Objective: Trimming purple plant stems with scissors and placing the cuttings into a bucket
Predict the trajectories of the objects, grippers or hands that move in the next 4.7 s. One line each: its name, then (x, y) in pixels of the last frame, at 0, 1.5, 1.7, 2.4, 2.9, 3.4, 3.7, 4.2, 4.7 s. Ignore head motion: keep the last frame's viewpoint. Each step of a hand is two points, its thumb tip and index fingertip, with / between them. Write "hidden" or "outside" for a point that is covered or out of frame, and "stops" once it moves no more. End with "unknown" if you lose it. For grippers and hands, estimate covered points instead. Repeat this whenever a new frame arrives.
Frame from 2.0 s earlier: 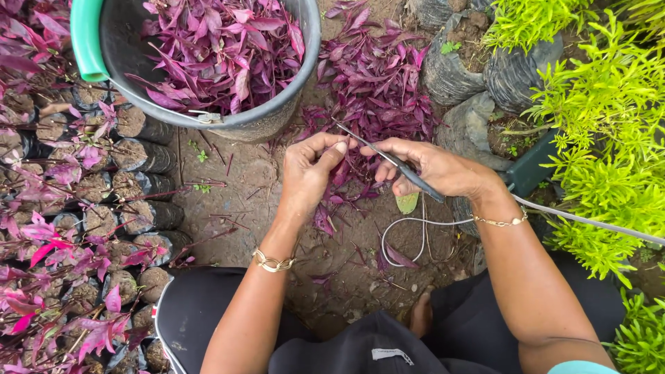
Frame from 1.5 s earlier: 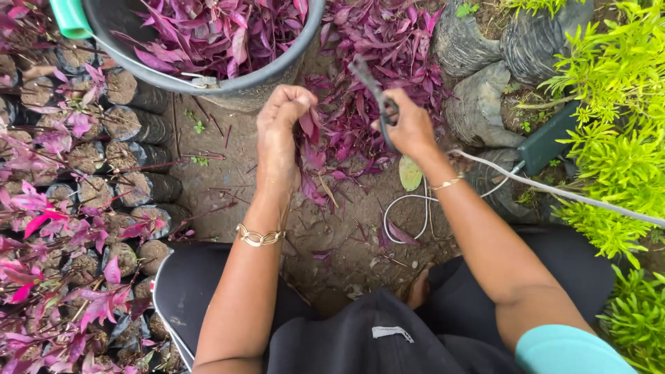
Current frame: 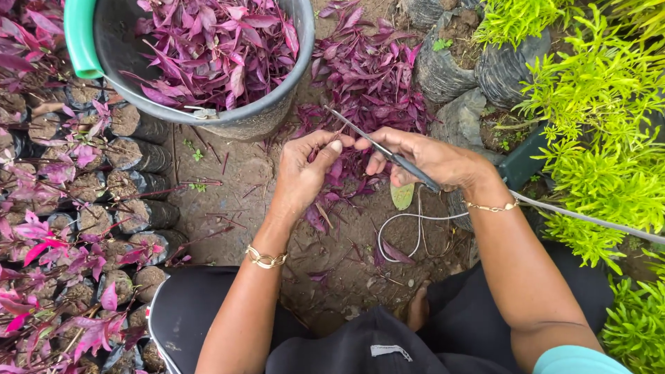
black-handled scissors: (389, 155) (363, 132) (384, 124) (418, 96) (383, 124) (371, 124) (398, 107) (394, 110) (356, 171)
bunch of purple cuttings: (328, 179) (307, 157) (315, 164) (335, 186) (314, 169) (327, 186) (321, 169) (330, 170) (282, 161)
left hand: (339, 146)/(350, 143) (333, 147)/(321, 164) (331, 153)/(332, 152) (349, 156)/(348, 130) (316, 133)/(315, 126) (344, 163)/(343, 158) (326, 140)/(324, 134) (339, 139)/(337, 137) (273, 117)/(274, 120)
right hand: (386, 180)/(361, 146) (358, 157)/(362, 134) (370, 153)/(374, 119) (393, 128)/(393, 93) (370, 151)/(368, 125) (352, 155)/(356, 117) (371, 135)/(379, 104) (368, 138)/(371, 111) (369, 187)/(349, 184)

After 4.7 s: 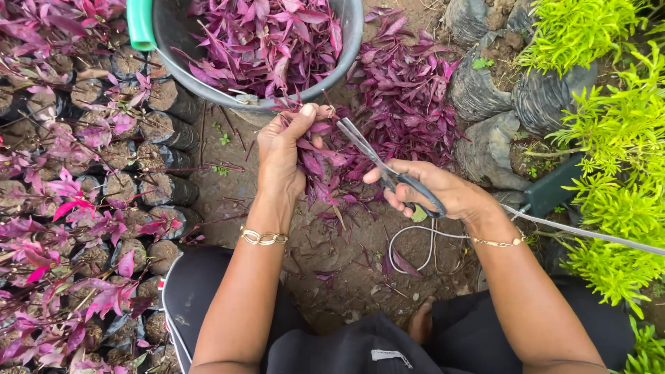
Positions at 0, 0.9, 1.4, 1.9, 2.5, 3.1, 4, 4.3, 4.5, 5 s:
black-handled scissors: (387, 172) (412, 141) (379, 135) (396, 133) (410, 125) (419, 127) (425, 149) (417, 165) (414, 163) (409, 160)
bunch of purple cuttings: (314, 154) (320, 161) (338, 176) (332, 177) (343, 192) (347, 183) (344, 177) stops
left hand: (311, 109)/(311, 112) (316, 126)/(316, 120) (342, 154)/(332, 148) (344, 140)/(344, 134) (353, 157)/(359, 148) (363, 158)/(366, 147) (361, 147)/(358, 135) (358, 144)/(357, 133) (360, 147)/(359, 136) (360, 150)/(360, 139)
right hand: (398, 190)/(376, 185) (406, 159)/(397, 149) (381, 152)/(382, 134) (386, 155)/(386, 123) (404, 150)/(409, 123) (398, 151)/(402, 123) (423, 163)/(401, 142) (419, 183)/(393, 159) (414, 182)/(390, 160) (413, 179)/(390, 160)

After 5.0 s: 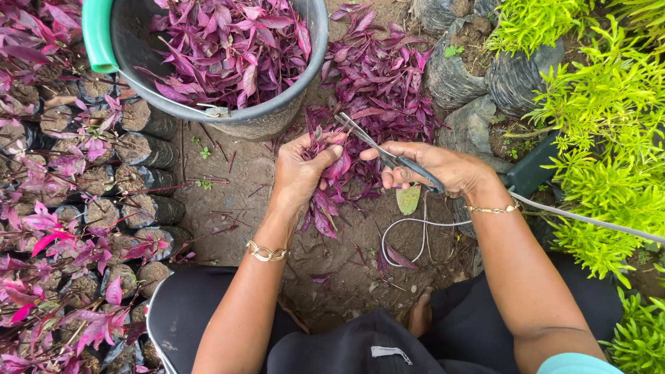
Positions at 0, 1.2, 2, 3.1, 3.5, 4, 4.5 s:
black-handled scissors: (387, 156) (395, 144) (371, 140) (363, 165) (377, 123) (369, 127) (386, 122)
bunch of purple cuttings: hidden hidden hidden (326, 176) (307, 167) (322, 161) (336, 169)
left hand: (338, 151)/(337, 140) outside/(215, 9) (315, 150)/(323, 137) (332, 148)/(320, 143) (308, 140)/(306, 135) (330, 157)/(328, 149) (348, 165)/(349, 157)
right hand: (391, 174)/(369, 158) (384, 169)/(382, 141) (360, 165)/(357, 137) (359, 192)/(348, 164) (364, 143)/(372, 116) (359, 142)/(371, 124) (358, 149)/(372, 120)

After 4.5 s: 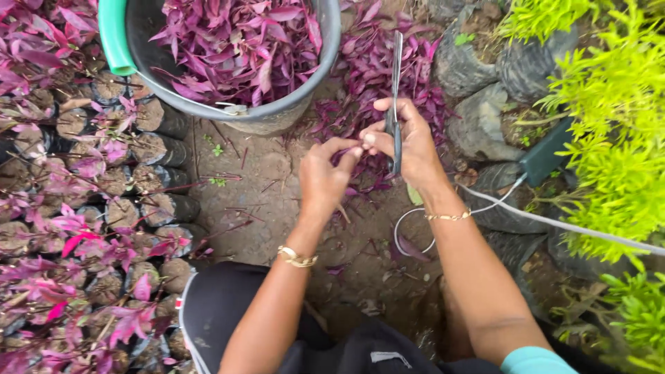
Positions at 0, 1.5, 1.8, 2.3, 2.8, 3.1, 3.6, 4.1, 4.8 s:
black-handled scissors: (395, 109) (374, 130) (412, 115) (394, 126) (392, 136) (379, 150) (378, 184) (404, 140) (400, 150)
bunch of purple cuttings: (345, 161) (318, 185) (331, 180) (332, 185) (337, 195) (329, 197) (334, 195) (329, 194) (339, 202)
left hand: (358, 157)/(358, 148) (329, 172)/(323, 167) (340, 172)/(341, 166) (337, 176)/(343, 172) (348, 172)/(350, 163) (344, 172)/(346, 168) (343, 172)/(348, 169) (337, 168)/(338, 163) (360, 173)/(361, 160)
right hand: (368, 139)/(380, 108) (385, 147)/(380, 127) (398, 135)/(404, 114) (387, 144)/(391, 125) (372, 158)/(381, 130) (365, 177)/(363, 145) (377, 209)/(364, 182) (391, 158)/(396, 138) (385, 181)/(381, 152)

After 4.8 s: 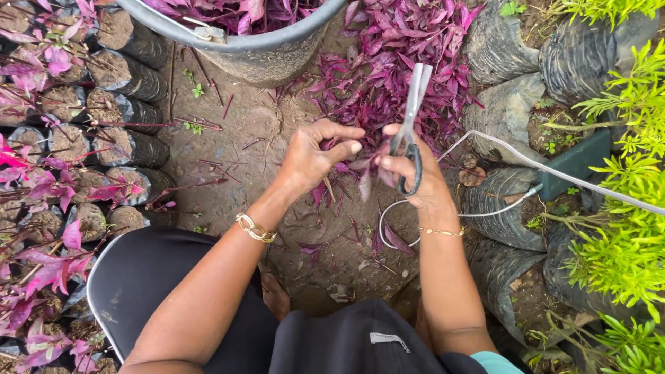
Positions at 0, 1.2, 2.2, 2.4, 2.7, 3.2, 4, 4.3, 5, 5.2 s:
black-handled scissors: (408, 130) (399, 108) (396, 118) (407, 116) (366, 128) (381, 130) (361, 124) (394, 118) (370, 157) (368, 159)
bunch of purple cuttings: (327, 175) (318, 164) (323, 169) (321, 170) (321, 170) (315, 166) (308, 168) (321, 171) (318, 174) (316, 174)
left hand: (358, 146)/(362, 132) (324, 124)/(325, 121) (348, 138)/(347, 127) (342, 136)/(335, 131) (343, 137)/(339, 130) (332, 125)/(331, 118) (319, 117)/(317, 128) (336, 139)/(338, 129) (333, 141)/(339, 130) (331, 144)/(339, 135)
right hand: (384, 162)/(387, 129) (367, 123)/(387, 100) (368, 135)/(385, 112) (377, 129)/(398, 103) (342, 150)/(355, 112) (359, 158)/(369, 116) (352, 143)/(367, 124) (364, 144)/(382, 107) (361, 185)/(352, 146) (360, 188)/(350, 149)

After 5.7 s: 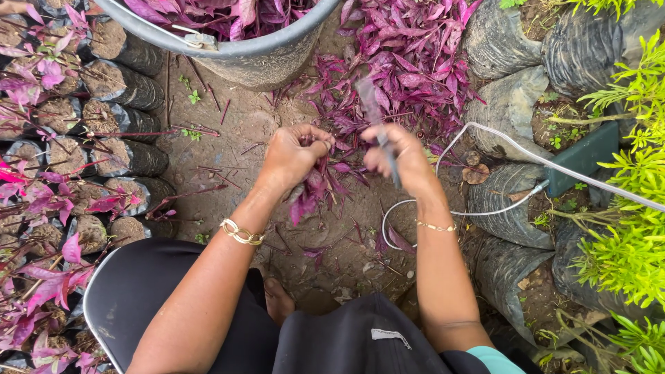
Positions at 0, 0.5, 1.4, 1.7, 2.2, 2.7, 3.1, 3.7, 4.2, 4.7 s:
black-handled scissors: (381, 135) (440, 99) (382, 167) (363, 167) (407, 111) (398, 123) (378, 132) (367, 164) (372, 113) (397, 115)
left hand: (326, 147)/(331, 142) (336, 142)/(322, 150) (331, 141)/(332, 138) (334, 146)/(334, 142) (328, 141)/(326, 142) (350, 147)/(346, 135) (339, 146)/(340, 138) (333, 150)/(337, 148) (327, 147)/(315, 154) (322, 152)/(332, 131)
right hand: (367, 152)/(368, 133) (410, 111)/(432, 90) (380, 169)/(365, 153) (352, 203)/(346, 159) (387, 132)/(402, 111) (369, 145)/(385, 111) (355, 163)/(362, 118) (365, 189)/(355, 158) (357, 135)/(368, 113) (372, 130)/(381, 113)

